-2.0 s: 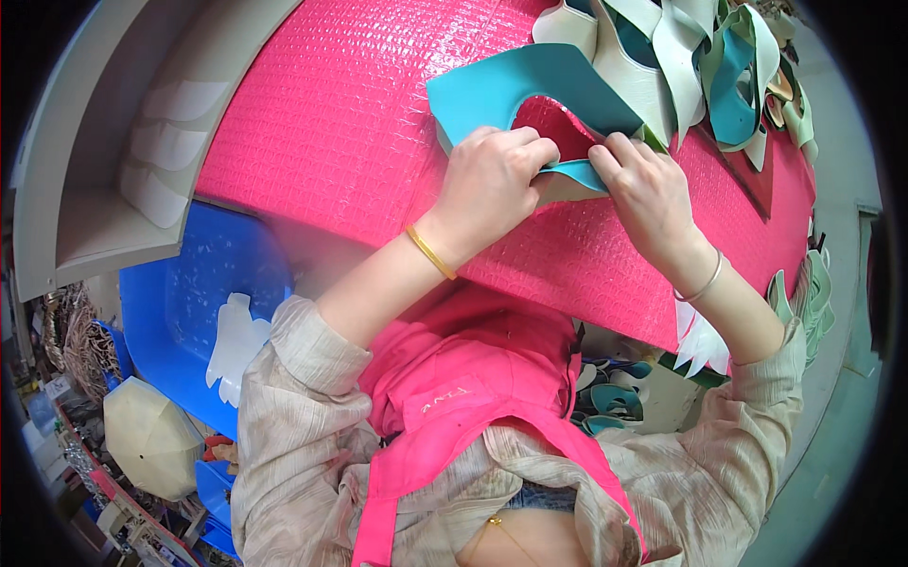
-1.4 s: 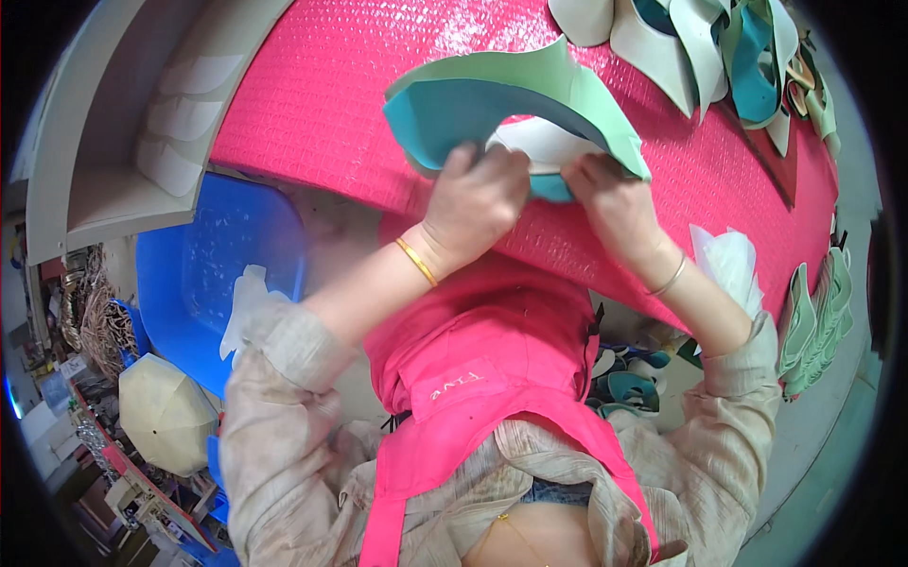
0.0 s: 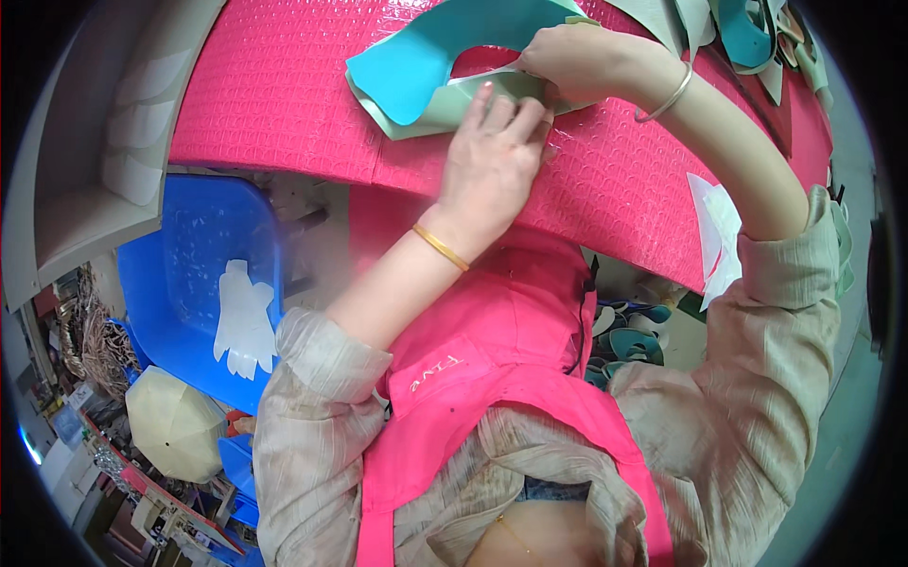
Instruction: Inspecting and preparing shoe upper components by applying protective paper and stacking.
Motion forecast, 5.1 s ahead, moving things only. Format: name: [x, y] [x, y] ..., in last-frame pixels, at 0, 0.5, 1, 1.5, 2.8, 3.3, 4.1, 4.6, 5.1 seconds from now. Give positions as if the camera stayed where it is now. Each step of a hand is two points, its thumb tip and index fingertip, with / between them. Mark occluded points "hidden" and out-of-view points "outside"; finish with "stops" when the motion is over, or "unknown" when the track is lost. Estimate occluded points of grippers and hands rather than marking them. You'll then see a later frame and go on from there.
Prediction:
mint green shoe upper with teal lining: [461, 78] [477, 66] [596, 43] [562, 54] [499, 81] [495, 66] [508, 65] [520, 63] [548, 63]
left hand: [541, 153]/[546, 116] [583, 143]/[583, 103] [579, 122]/[576, 119] [570, 153]/[577, 114] [493, 197]/[499, 155] [521, 190]/[524, 144] [541, 176]/[545, 132] [566, 167]/[568, 125] [587, 156]/[586, 116]
right hand: [558, 97]/[541, 81] [580, 82]/[562, 66] [642, 78]/[624, 54] [594, 88]/[576, 62] [523, 119]/[501, 89] [545, 120]/[516, 92] [571, 113]/[542, 87] [574, 98]/[548, 76] [593, 81]/[568, 57]

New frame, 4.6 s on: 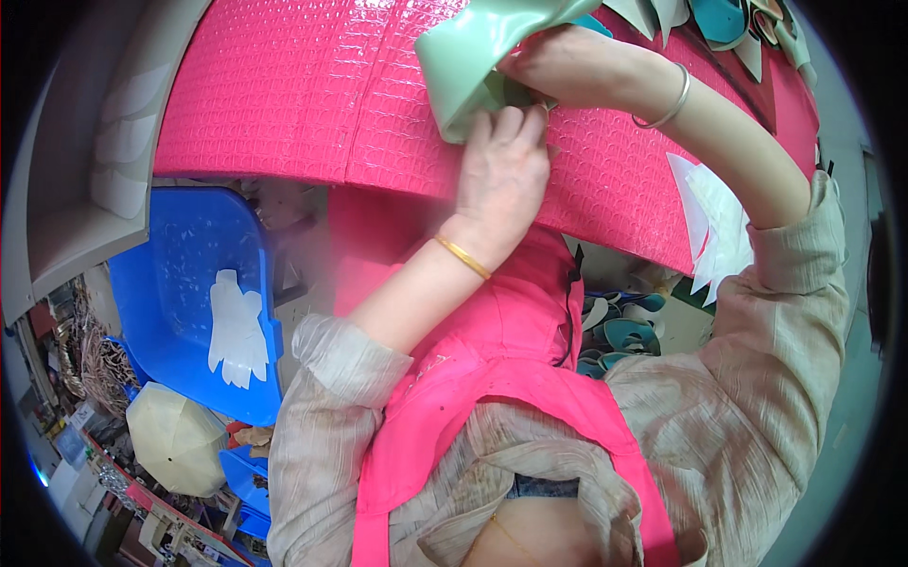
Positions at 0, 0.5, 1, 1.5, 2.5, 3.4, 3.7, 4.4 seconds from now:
mint green shoe upper with teal lining: [485, 54] [515, 52] [514, 48] [522, 39] [513, 53] [532, 123] [567, 133] [541, 107]
left hand: [539, 154]/[538, 112] [561, 141]/[556, 101] [597, 132]/[569, 82] [455, 154]/[452, 128] [541, 199]/[541, 143] [530, 17]/[503, 9] [542, 14]/[512, 25] outside
right hand: [544, 85]/[516, 65] [562, 66]/[536, 45] [554, 54]/[529, 36] [518, 161]/[493, 95] [600, 166]/[602, 164] [571, 121]/[572, 97] [599, 135]/[596, 108] [583, 163]/[594, 141]

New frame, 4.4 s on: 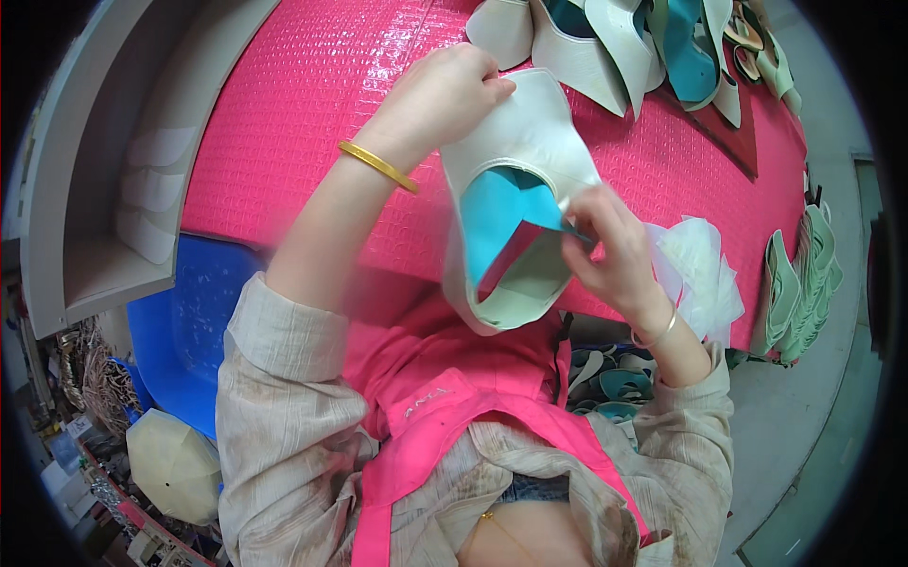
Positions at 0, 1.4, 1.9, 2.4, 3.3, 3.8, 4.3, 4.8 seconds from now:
mint green shoe upper with teal lining: [518, 198] [516, 206] [500, 216] [507, 240] [515, 239] [525, 233] [520, 198] [543, 233]
left hand: [505, 82]/[485, 84] [426, 192]/[402, 169] [497, 301]/[492, 294] [486, 283]/[483, 244] [495, 231]/[488, 192] [504, 209]/[510, 175] [518, 300]/[511, 276] [516, 245]/[523, 206]
right hand: [555, 245]/[562, 228] [533, 167]/[536, 153] [516, 144]/[506, 116] [488, 189]/[472, 172] [500, 169]/[490, 143] [516, 150]/[508, 128] [543, 177]/[541, 161] [544, 176]/[544, 152]

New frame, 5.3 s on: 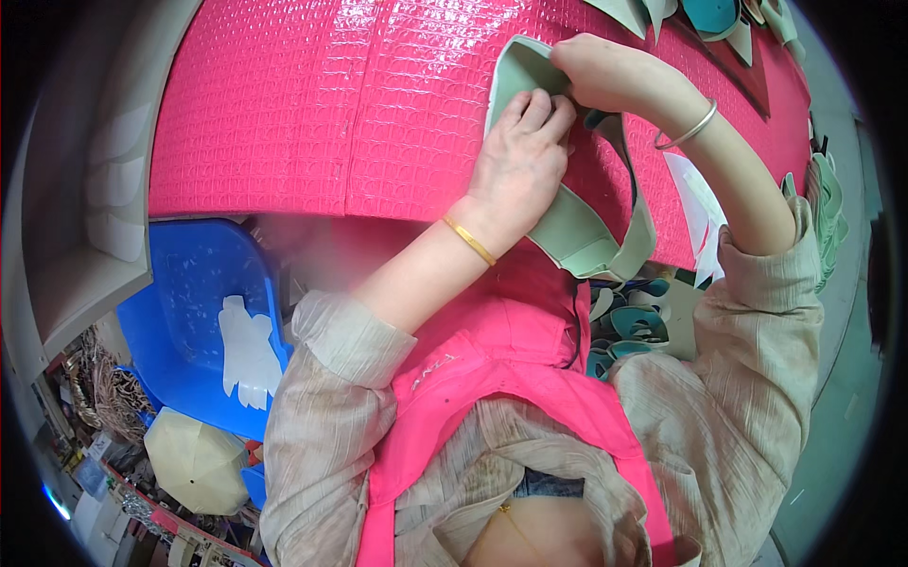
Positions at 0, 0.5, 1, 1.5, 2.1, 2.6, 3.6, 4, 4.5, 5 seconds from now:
mint green shoe upper with teal lining: [575, 170] [590, 146] [601, 137] [594, 147] [579, 186] [593, 186] [595, 183] [598, 185] [578, 196] [578, 201]
left hand: [564, 152]/[554, 132] [573, 138]/[570, 113] [636, 119]/[636, 103] [548, 225]/[567, 207] [554, 214]/[559, 170] [569, 189]/[574, 150] [585, 180]/[597, 145] [600, 191]/[613, 155] [586, 190]/[610, 164] [583, 194]/[617, 166]
right hand: [568, 89]/[568, 72] [627, 146]/[617, 116] [626, 187]/[619, 156] [634, 144]/[639, 126] [598, 153]/[606, 137] [589, 121]/[605, 113] [618, 153]/[627, 129] [643, 160]/[654, 123] [636, 230]/[624, 182] [638, 258]/[611, 215]

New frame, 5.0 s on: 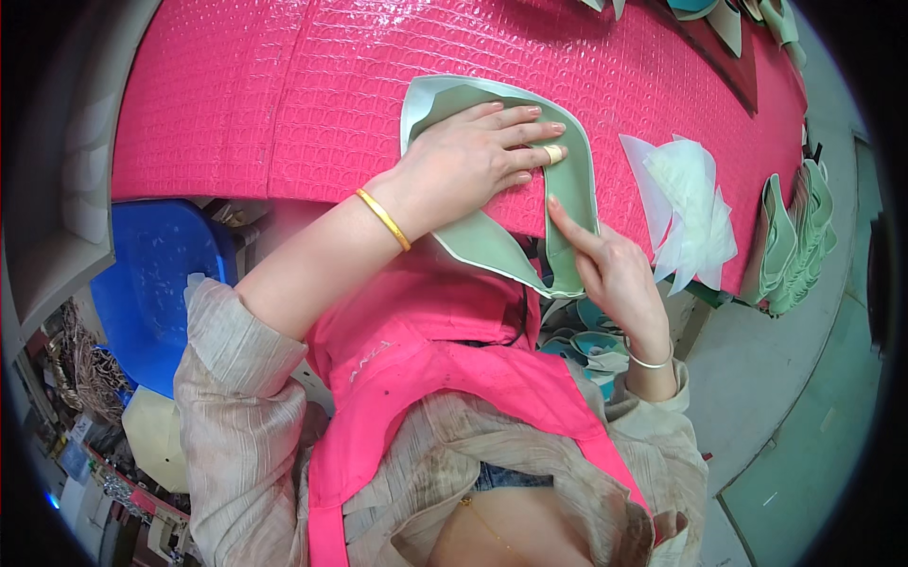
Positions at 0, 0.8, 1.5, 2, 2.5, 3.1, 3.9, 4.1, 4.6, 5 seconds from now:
mint green shoe upper with teal lining: [518, 184] [496, 163] [469, 101] [418, 75] [381, 77] [205, 77] [349, 77] [242, 96] [412, 25] [462, 123]
left hand: [523, 177]/[564, 148] [479, 71]/[486, 31] [387, 215]/[397, 184] [441, 181]/[453, 141] [437, 170]/[453, 130] [235, 29]/[269, 18] outside outside [498, 94]/[479, 111] [440, 251]/[460, 237]
right hand: [587, 249]/[555, 200] [529, 157]/[517, 103] [544, 159]/[529, 114] [528, 92]/[506, 48] [496, 25]/outside [308, 99]/[353, 107] [410, 251]/[407, 224] [486, 189]/[522, 91] [534, 24]/[512, 21] [500, 10]/[487, 26]

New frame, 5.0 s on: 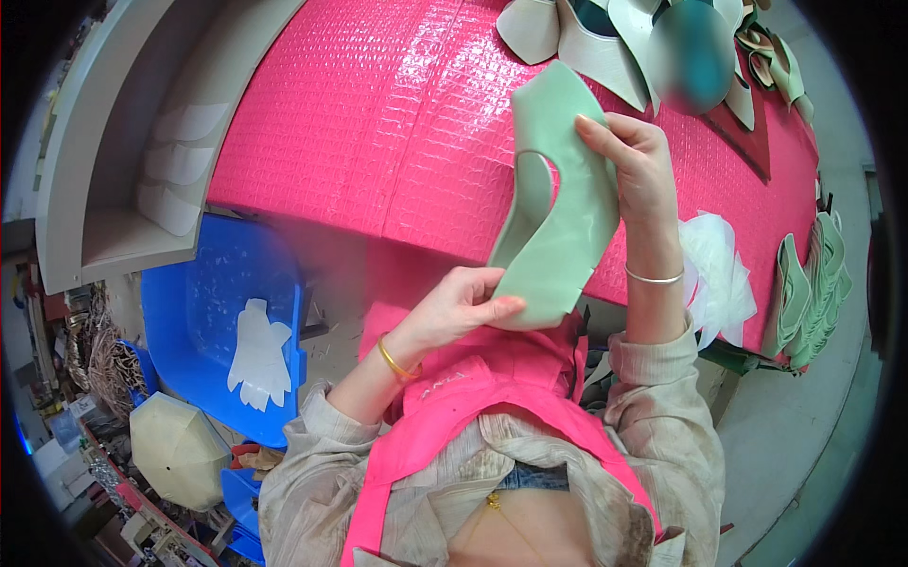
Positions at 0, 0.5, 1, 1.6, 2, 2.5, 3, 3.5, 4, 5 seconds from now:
mint green shoe upper with teal lining: [560, 198] [472, 170] [471, 174] [828, 183] [789, 280] [804, 280] stops
white shoe upper with teal lining: [705, 60] [705, 60] [705, 60] [705, 60] [705, 60] [705, 60] [774, 82] [737, 257] [568, 218] [503, 151]
white shoe upper with teal lining: hidden [737, 86] [737, 86] [737, 86] [737, 86] [737, 86] [724, 26] [750, 83] [772, 119] hidden
left hand: [521, 297]/[534, 290] [451, 229]/[447, 197] [436, 201]/[451, 169] [326, 213]/[333, 193] [491, 214]/[508, 196] [658, 10]/outside [678, 16]/[704, 13] [722, 71]/[733, 55] [574, 178]/[579, 143] [684, 287]/[697, 279]
right hand: [579, 119]/[568, 129] [559, 240]/[515, 207] [585, 255]/[561, 219] [799, 273]/[798, 261] [777, 311]/[775, 314] unknown

